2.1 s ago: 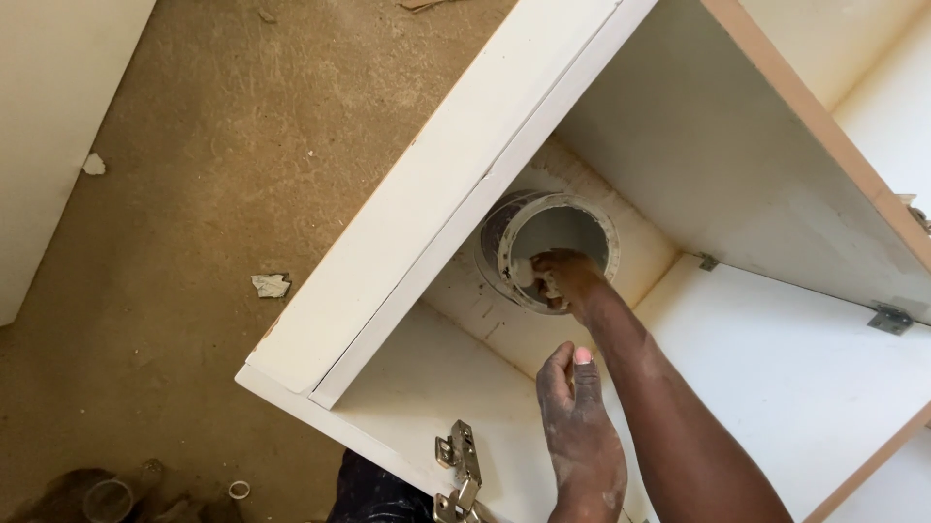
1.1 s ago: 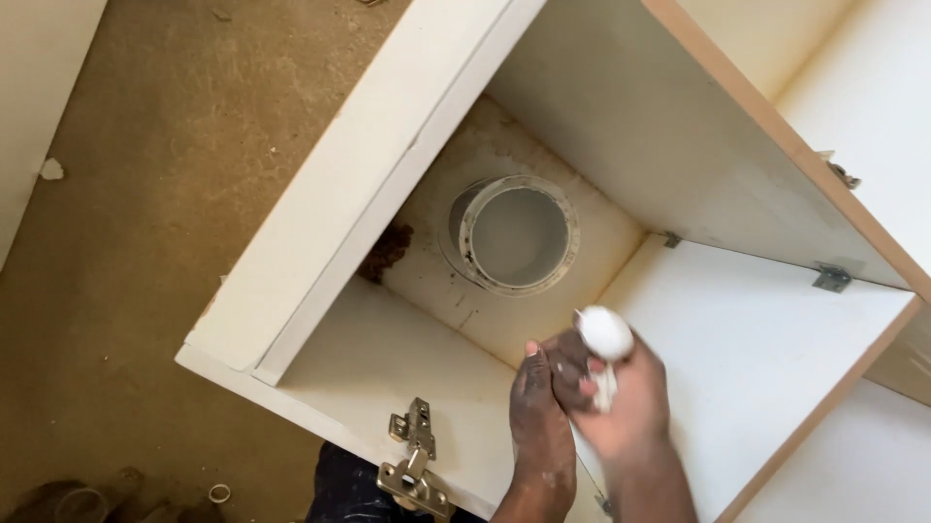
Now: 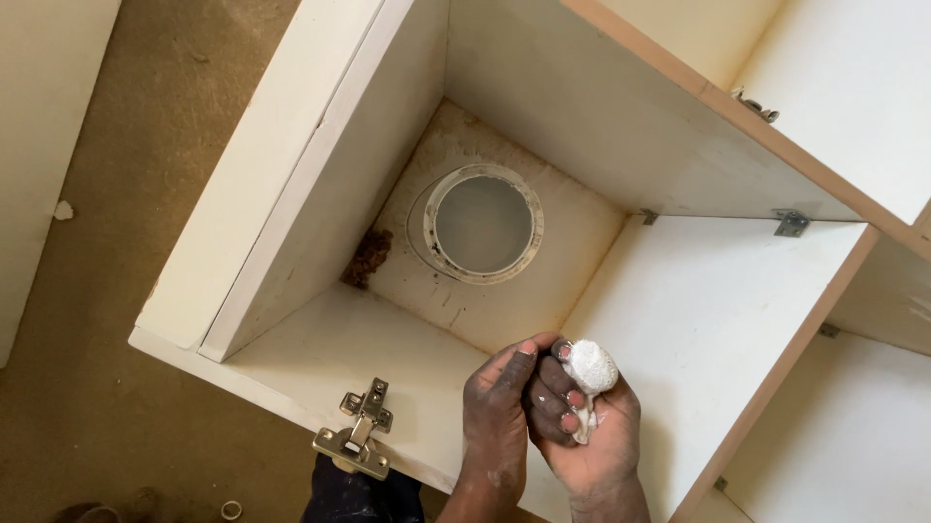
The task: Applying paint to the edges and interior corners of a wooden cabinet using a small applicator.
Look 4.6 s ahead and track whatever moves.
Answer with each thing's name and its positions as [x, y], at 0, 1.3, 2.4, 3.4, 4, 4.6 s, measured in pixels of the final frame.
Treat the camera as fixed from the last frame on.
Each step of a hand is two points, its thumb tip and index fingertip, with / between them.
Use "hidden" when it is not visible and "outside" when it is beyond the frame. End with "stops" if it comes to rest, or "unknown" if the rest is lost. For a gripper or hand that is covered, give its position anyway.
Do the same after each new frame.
white cloth ball applicator: [589, 373] [598, 399] [568, 360] outside outside [336, 488]
left hand: [531, 345]/[557, 340] [547, 348]/[549, 364] [533, 344]/[562, 344] outside outside outside
right hand: [585, 360]/[570, 359] [595, 376]/[575, 393] [574, 357]/[547, 351] outside outside [323, 494]/[352, 482]

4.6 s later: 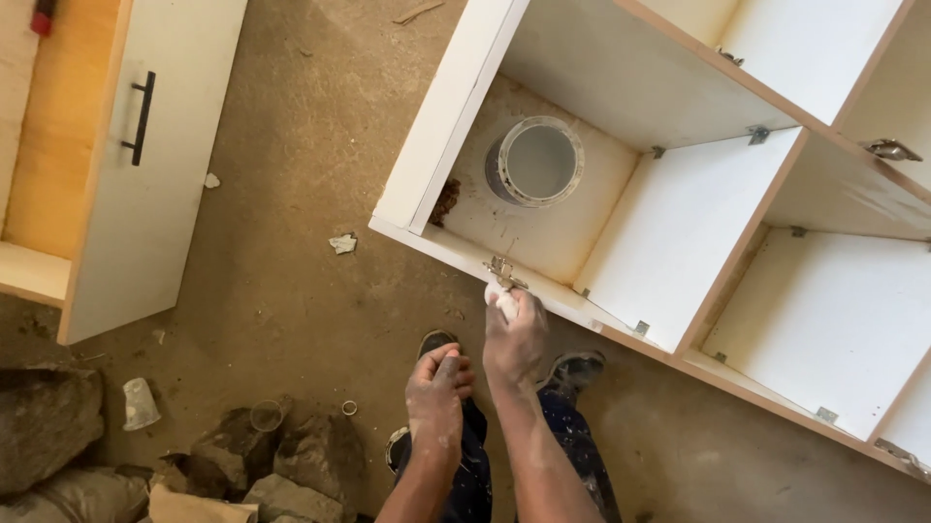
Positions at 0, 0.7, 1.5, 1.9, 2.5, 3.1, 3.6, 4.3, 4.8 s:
white cloth ball applicator: [500, 298] [638, 344] [416, 269] [449, 285] [485, 312] [518, 336] [506, 312] [488, 278] [617, 345]
left hand: [453, 352]/[460, 346] [473, 353]/[482, 351] [415, 358]/[434, 361] [407, 342]/[428, 339] [404, 344]/[427, 341] [410, 365]/[435, 359] [439, 356]/[464, 352] [443, 362]/[468, 359] [472, 360]/[491, 359]
right hand: [497, 298]/[507, 297] [620, 332]/[626, 327] [412, 278]/[425, 257] [466, 282]/[469, 287] [428, 265]/[445, 286] [521, 359]/[522, 342] [510, 319]/[507, 291] [488, 305]/[483, 282] [604, 353]/[609, 336]

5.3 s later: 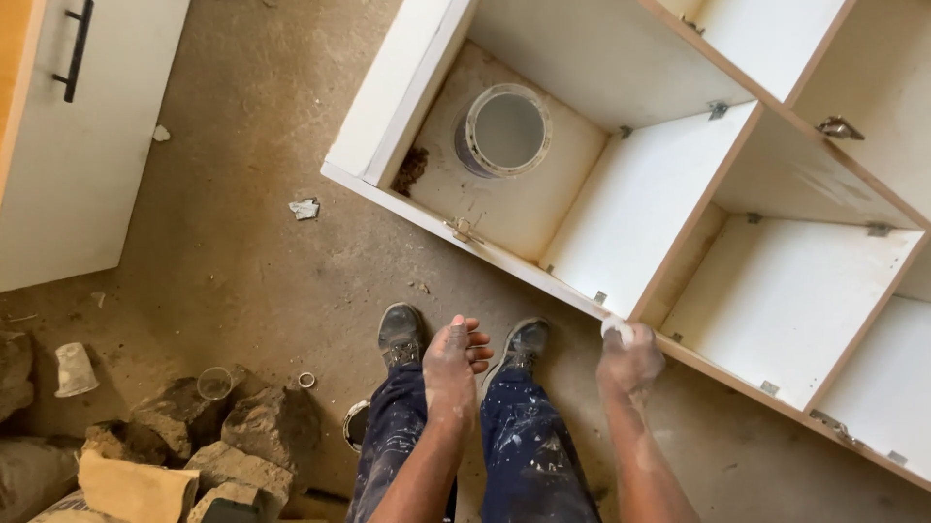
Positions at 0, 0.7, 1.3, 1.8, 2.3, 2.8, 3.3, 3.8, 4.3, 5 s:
white cloth ball applicator: [615, 330] [661, 319] [644, 334] [544, 294] [478, 261] [533, 288] [453, 261] [405, 226] [448, 237] [482, 222]
left hand: [455, 320]/[475, 326] [493, 323]/[509, 328] [489, 324]/[506, 331] [479, 324]/[493, 331] [438, 322]/[459, 326] [404, 311]/[429, 314] [390, 305]/[417, 310] [352, 304]/[380, 305] [371, 296]/[401, 297] [396, 320]/[425, 321]
right hand: [611, 326]/[617, 328] [651, 317]/[657, 317] [641, 327]/[652, 327] [536, 289]/[548, 285] [482, 259]/[490, 256] [539, 278]/[542, 283] [454, 246]/[475, 246] [399, 238]/[403, 205] [461, 277]/[460, 252] [472, 287]/[479, 287]

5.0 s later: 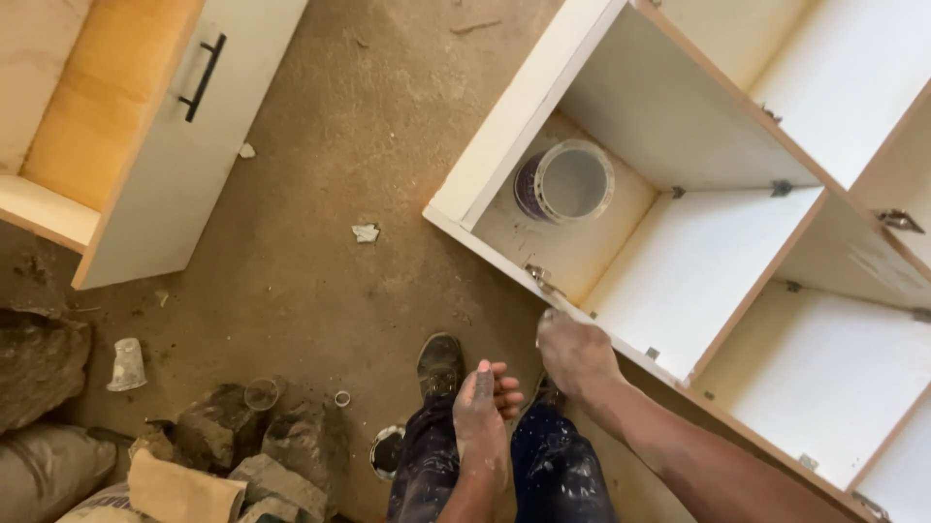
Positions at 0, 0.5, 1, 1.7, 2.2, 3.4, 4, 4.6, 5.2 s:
white cloth ball applicator: [572, 279] [614, 273] [679, 206] [706, 191] [710, 186] [687, 191] [637, 175] [563, 165] [559, 174]
left hand: [481, 362]/[504, 365] [616, 315]/[607, 301] [669, 230]/[661, 228] [693, 230]/[683, 225] [708, 245]/[704, 229] [714, 239]/[714, 233] [664, 228]/[660, 227] [609, 167]/[578, 185] [603, 172]/[584, 189]
right hand: [554, 338]/[559, 338] [631, 274]/[624, 268] [702, 206]/[706, 208] [719, 196]/[687, 193] [727, 187]/[714, 190] [698, 190]/[694, 188] [645, 172]/[639, 171] [560, 165]/[559, 160] [556, 166]/[555, 172]

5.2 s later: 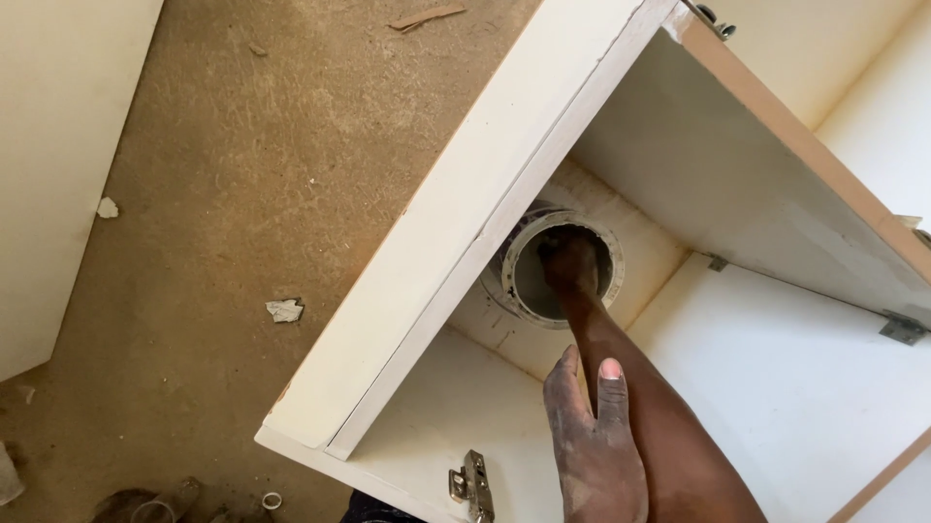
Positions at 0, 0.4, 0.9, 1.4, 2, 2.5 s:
white cloth ball applicator: [547, 264] [543, 275] [533, 297] [536, 301] [531, 289] [545, 331]
left hand: [602, 361]/[572, 346] [603, 373]/[582, 362] [600, 372]/[585, 361] [605, 378]/[589, 367] [605, 394]/[594, 377] [620, 466]/[632, 455]
right hand: [546, 243]/[545, 248] [551, 273]/[548, 262] [543, 288]/[531, 287] [545, 287]/[536, 293] [542, 280]/[538, 289] [555, 317]/[539, 319]

